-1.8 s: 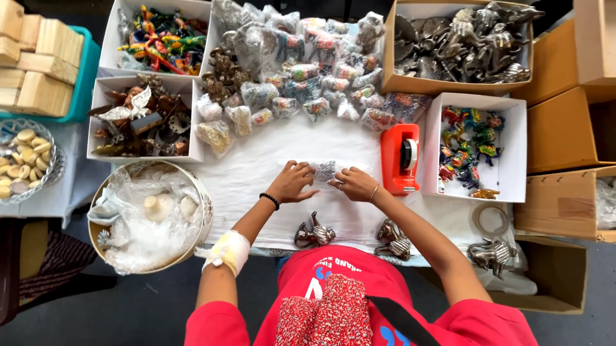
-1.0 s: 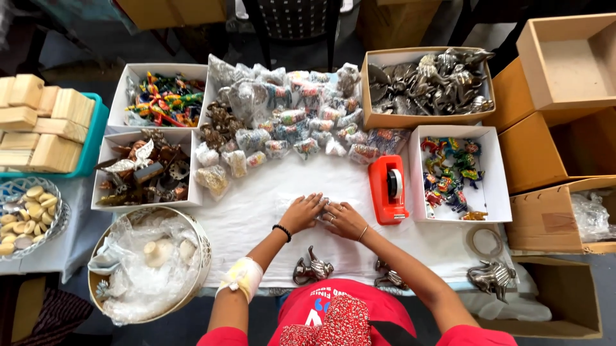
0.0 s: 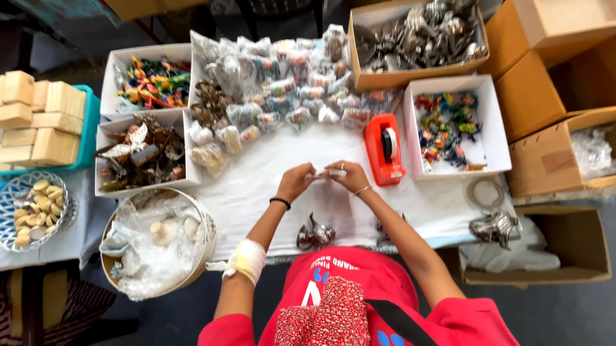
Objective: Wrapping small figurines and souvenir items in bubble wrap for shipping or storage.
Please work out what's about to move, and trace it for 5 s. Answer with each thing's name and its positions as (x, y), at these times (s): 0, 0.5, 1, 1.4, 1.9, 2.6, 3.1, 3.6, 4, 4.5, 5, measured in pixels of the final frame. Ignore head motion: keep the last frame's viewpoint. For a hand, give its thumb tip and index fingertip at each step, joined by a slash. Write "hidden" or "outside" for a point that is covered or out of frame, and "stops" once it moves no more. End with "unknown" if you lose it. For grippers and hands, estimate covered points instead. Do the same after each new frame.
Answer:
strip of clear tape: hidden hidden (395, 165) (396, 164) (394, 179) (353, 173) (325, 169) hidden hidden hidden hidden
left hand: (316, 179)/(312, 174) (319, 176)/(321, 167) (322, 173)/(323, 169) (320, 173)/(323, 172) (321, 172)/(323, 170) (317, 174)/(323, 173) (319, 171)/(322, 168) (318, 169)/(320, 154) (321, 168)/(321, 162) (327, 169)/(321, 161) (319, 156)/(325, 159)
right hand: (328, 176)/(327, 168) (396, 174)/(403, 164) (395, 163)/(391, 171) (399, 172)/(394, 177) (394, 182)/(390, 187) (386, 192)/(388, 195) (322, 166)/(324, 174) (323, 166)/(325, 175) (330, 181)/(341, 193) (329, 182)/(340, 193) (344, 160)/(336, 160)

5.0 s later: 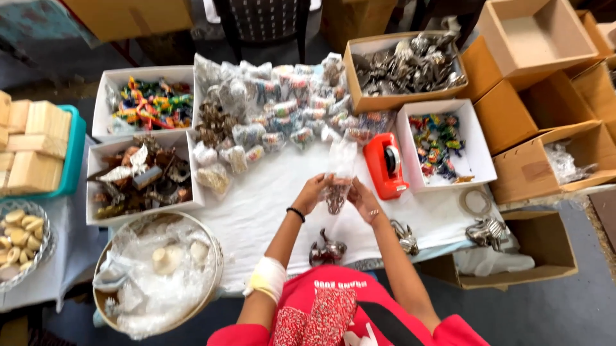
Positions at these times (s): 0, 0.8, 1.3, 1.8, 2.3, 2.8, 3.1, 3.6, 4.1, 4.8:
metal figurine in bubble wrap: (336, 192) (347, 172) (321, 197) (331, 194) (328, 182) (325, 185) (326, 189) (326, 186) stops
left hand: (331, 178)/(335, 180) (325, 213)/(330, 225) (325, 198)/(335, 190) (326, 180)/(335, 189) (325, 167)/(318, 162) (319, 165)/(318, 161) (321, 171)/(321, 165) (315, 168)/(316, 161) (320, 159)/(313, 156) (317, 158)/(316, 158)
right hand: (355, 181)/(345, 181) (353, 161)/(347, 160) (339, 205)/(336, 183) (335, 174)/(332, 177) (332, 162)/(330, 165) (329, 169)/(327, 169) (332, 169)/(329, 163) stops

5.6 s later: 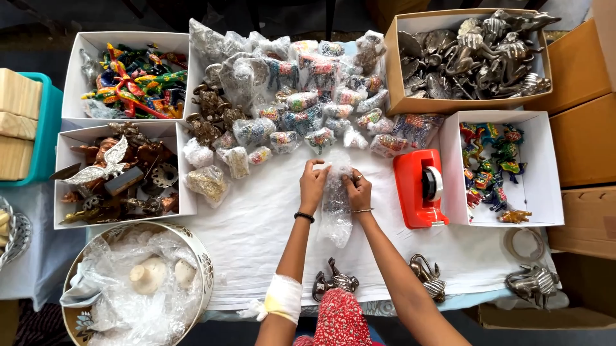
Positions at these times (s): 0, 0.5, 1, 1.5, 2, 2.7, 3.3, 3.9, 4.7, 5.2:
metal figurine in bubble wrap: (336, 195) (341, 199) (339, 206) (336, 207) (334, 207) (331, 215) (335, 208) (334, 206) (336, 214) (334, 217)
strip of clear tape: hidden hidden hidden hidden hidden hidden hidden (440, 215) (342, 205) hidden
left hand: (328, 166)/(327, 166) (338, 177)/(328, 168) (334, 179)/(330, 171) (335, 185)/(339, 176) (336, 199)/(339, 183) (319, 191)/(335, 195) (332, 192)/(338, 192) (330, 190)/(336, 189) (332, 199)/(333, 190) (322, 194)/(326, 190)
right hand: (343, 175)/(343, 167) (345, 176)/(343, 170) (343, 186)/(342, 181) (345, 187)/(342, 176) (340, 190)/(336, 180) (345, 200)/(324, 194) (412, 219)/(410, 208) (444, 222)/(438, 229) (347, 203)/(345, 210) (351, 213)/(354, 218)

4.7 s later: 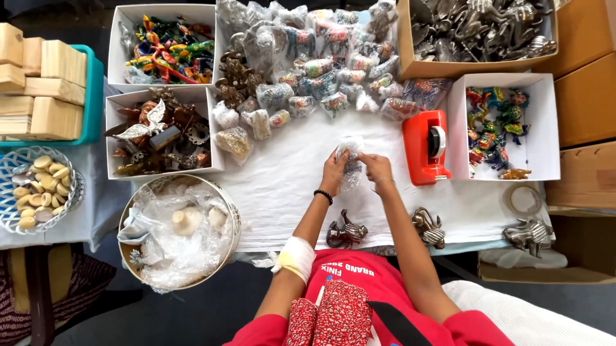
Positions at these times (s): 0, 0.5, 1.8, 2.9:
metal figurine in bubble wrap: (350, 165) (349, 169) (353, 156) (356, 149)
left hand: (347, 152)/(348, 145) (338, 148)/(342, 146) (329, 188)/(336, 175) (347, 180)/(348, 177)
right hand: (361, 155)/(359, 162) (364, 165)/(367, 170) (358, 147)/(366, 152) (354, 182)/(354, 174)

